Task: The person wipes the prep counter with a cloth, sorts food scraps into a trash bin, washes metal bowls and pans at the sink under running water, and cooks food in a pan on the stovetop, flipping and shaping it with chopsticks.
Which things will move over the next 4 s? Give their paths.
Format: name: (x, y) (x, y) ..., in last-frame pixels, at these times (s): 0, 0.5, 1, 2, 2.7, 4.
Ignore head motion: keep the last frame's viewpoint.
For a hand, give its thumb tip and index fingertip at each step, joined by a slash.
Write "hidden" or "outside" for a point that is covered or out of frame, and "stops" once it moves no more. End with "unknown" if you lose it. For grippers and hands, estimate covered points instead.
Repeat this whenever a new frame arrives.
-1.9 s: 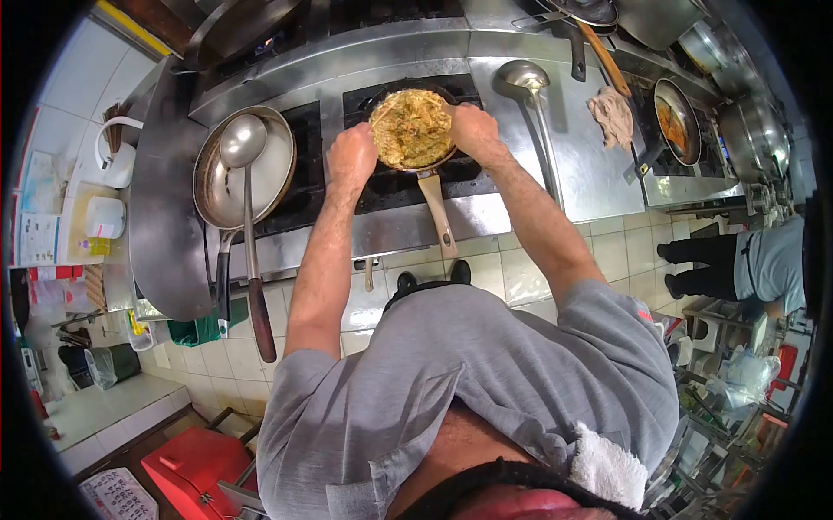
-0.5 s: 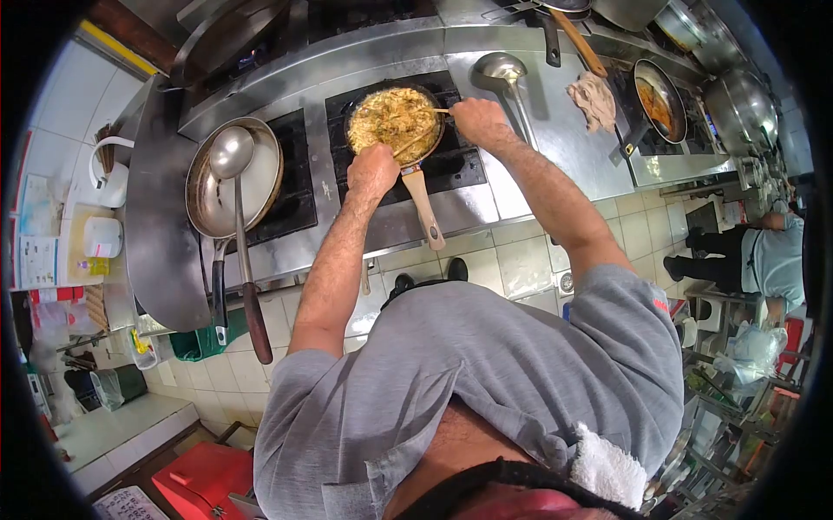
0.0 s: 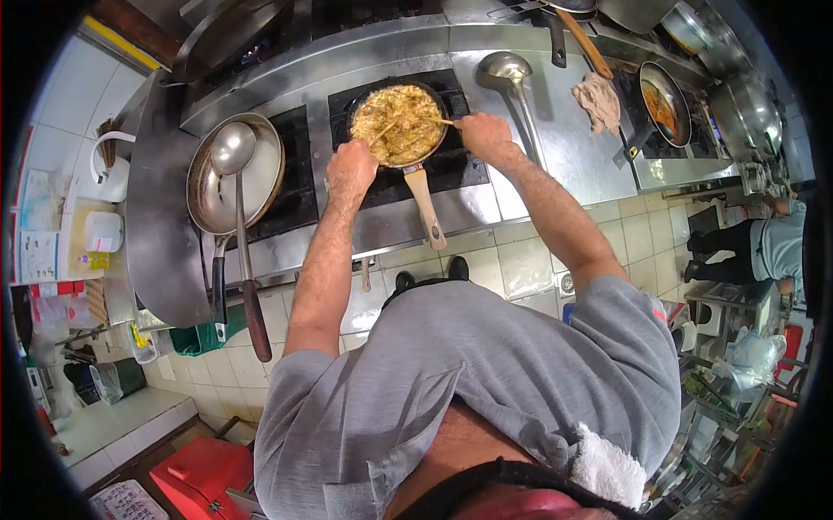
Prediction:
wooden chopstick: (384, 133) (385, 148) (394, 163) (350, 147) (351, 148) (378, 106)
wooden chopstick: (441, 121) (431, 130) (443, 134) (381, 131) (398, 150) (432, 104)
left hand: (366, 151)/(365, 154) (363, 169)/(366, 166) (372, 175)/(373, 176) (335, 170)/(331, 169) (335, 171)/(335, 168) (362, 124)/(363, 121)
right hand: (469, 130)/(468, 132) (465, 144)/(455, 138) (473, 136)/(470, 136) (405, 144)/(406, 143) (428, 162)/(423, 160) (444, 121)/(445, 120)

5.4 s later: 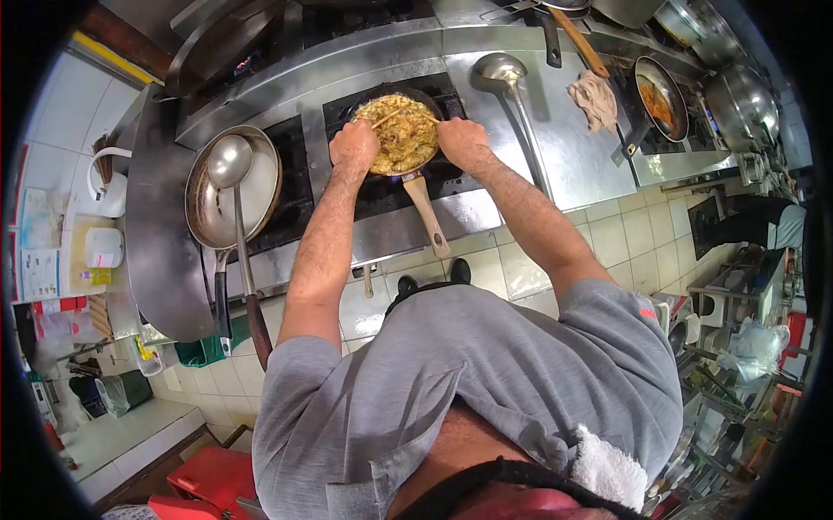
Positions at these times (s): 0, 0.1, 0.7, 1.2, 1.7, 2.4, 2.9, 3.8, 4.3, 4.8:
wooden chopstick: (384, 120) (383, 119) (408, 160) (386, 147) (374, 151) (376, 181) (343, 166) (340, 162) (345, 142) (365, 125)
wooden chopstick: (431, 121) (431, 119) (442, 124) (445, 130) (419, 126) (438, 153) (405, 170) (407, 165) (393, 125) (406, 117)
left hand: (367, 135)/(366, 132) (367, 136)/(365, 133) (389, 173)/(389, 173) (370, 162)/(370, 161) (356, 169)/(357, 166) (356, 192)/(357, 189) (324, 183)/(324, 180) (322, 183)/(320, 179) (328, 166)/(327, 163) (351, 139)/(351, 139)
right hand: (447, 137)/(449, 137) (449, 136)/(451, 137) (470, 121)/(471, 118) (470, 130)/(472, 132) (446, 137)/(447, 138) (466, 150)/(463, 149) (432, 177)/(431, 175) (436, 169)/(432, 166) (422, 140)/(422, 141) (430, 137)/(429, 135)

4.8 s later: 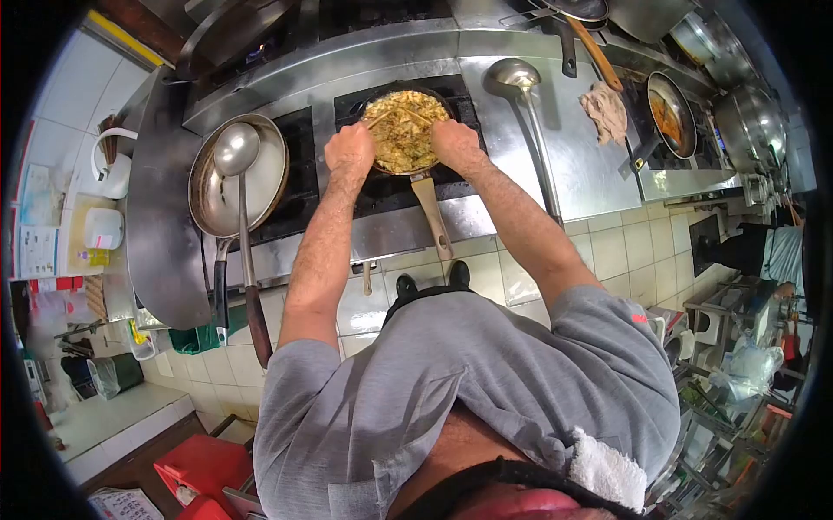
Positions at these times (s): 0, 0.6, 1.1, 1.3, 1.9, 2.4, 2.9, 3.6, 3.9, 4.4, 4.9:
wooden chopstick: (377, 121) (373, 118) (400, 122) (406, 125) (398, 141) (410, 129) (397, 131) (353, 157) (356, 160) (361, 160) (353, 158)
wooden chopstick: (419, 116) (427, 116) (446, 113) (442, 129) (448, 130) (447, 124) (457, 124) (429, 129) (421, 140) (408, 157) (440, 157)
left hand: (363, 135)/(362, 134) (362, 127)/(361, 127) (379, 137)/(381, 132) (382, 141)/(381, 139) (379, 158)/(376, 153) (391, 143)/(390, 141) (378, 146)/(378, 144) (340, 179)/(341, 175) (341, 178)/(338, 174) (339, 174)/(334, 170) (334, 168)/(332, 163)
right hand: (441, 138)/(441, 136) (444, 137)/(445, 138) (466, 137)/(467, 136) (463, 149)/(463, 150) (474, 139)/(475, 139) (472, 141)/(474, 142) (481, 139)/(482, 143) (446, 142)/(445, 141) (426, 145)/(427, 143) (430, 162)/(433, 162) (463, 162)/(460, 160)

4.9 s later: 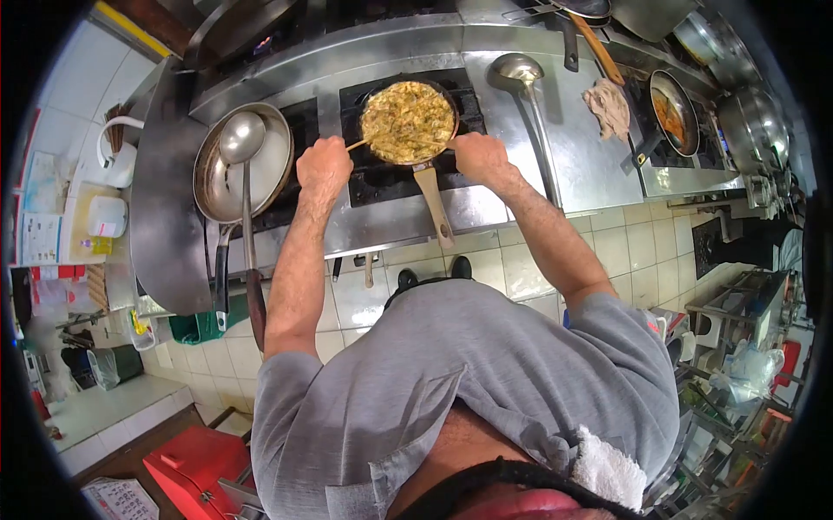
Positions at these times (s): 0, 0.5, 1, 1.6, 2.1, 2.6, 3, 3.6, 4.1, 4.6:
wooden chopstick: (357, 144) (541, 145) (595, 148) (598, 174) stops
wooden chopstick: (442, 146) (534, 133) (583, 145) (596, 161) stops
left hand: (338, 154)/(336, 150) (516, 192)/(516, 181) (445, 271)/(444, 270) (400, 248)/(393, 241) (393, 231)/(391, 235) unknown
right hand: (465, 151)/(462, 150) (514, 161)/(508, 163) (594, 171)/(597, 170) (459, 241)/(464, 225) (476, 266)/(480, 252) (424, 310)/(431, 298) (421, 340)/(431, 333) (480, 377)/(482, 371) (514, 383)/(511, 372) (575, 318)/(568, 315)

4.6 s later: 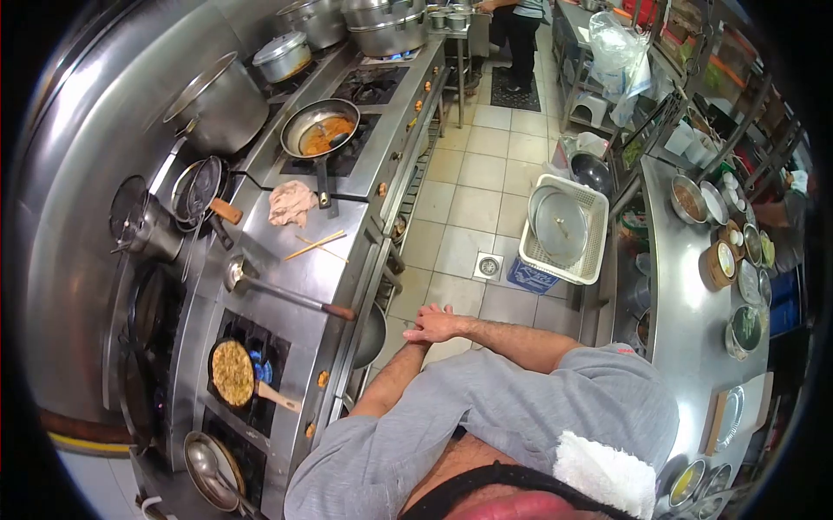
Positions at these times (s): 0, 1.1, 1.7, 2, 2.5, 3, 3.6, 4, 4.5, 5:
domed steel steamer lid: (384, 5) (384, 5) outside (384, 5) (374, 8) (355, 0) (377, 8) stops
right hand: (404, 338)/(420, 333) (496, 129)/(497, 135) (507, 131)/(509, 135) (514, 130)/(515, 135) (509, 85)/(509, 88) (509, 99)/(509, 100) (505, 97)/(506, 100) (485, 85)/(486, 88) (453, 99)/(454, 100) (413, 21)/(414, 14)

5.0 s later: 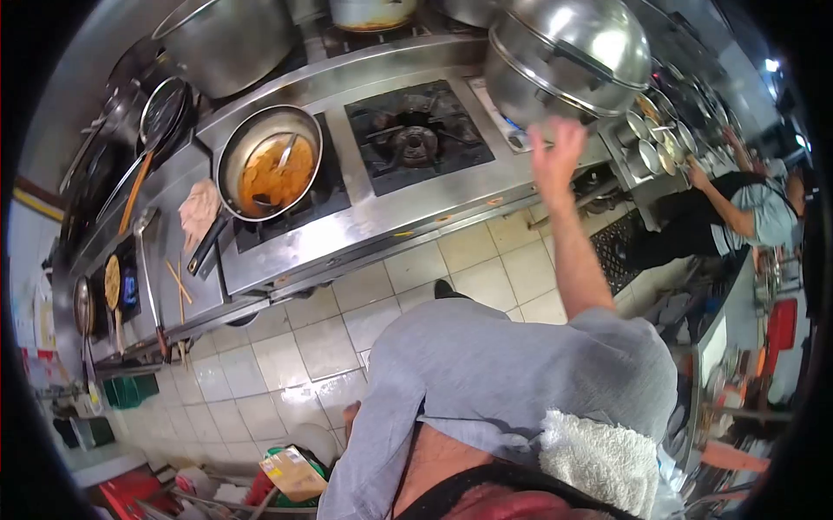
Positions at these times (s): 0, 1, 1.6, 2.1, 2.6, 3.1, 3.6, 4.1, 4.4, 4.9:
left hand: (366, 406)/(360, 402) (364, 345)/(362, 346) (357, 338)/(355, 340) (361, 354)/(363, 356) (316, 417)/(318, 415) (236, 443)/(239, 440) (185, 451)/(188, 450) (118, 427)/(119, 426) (77, 371)/(79, 368) (84, 363)/(83, 358)
right hand: (534, 130)/(550, 119) (583, 48)/(582, 42) (576, 55)/(575, 51) (513, 44)/(519, 13) (204, 382)/(198, 373) (112, 409)/(123, 419) (79, 368)/(89, 376) (72, 369)/(74, 374) (81, 357)/(82, 362) (95, 374)/(87, 358)

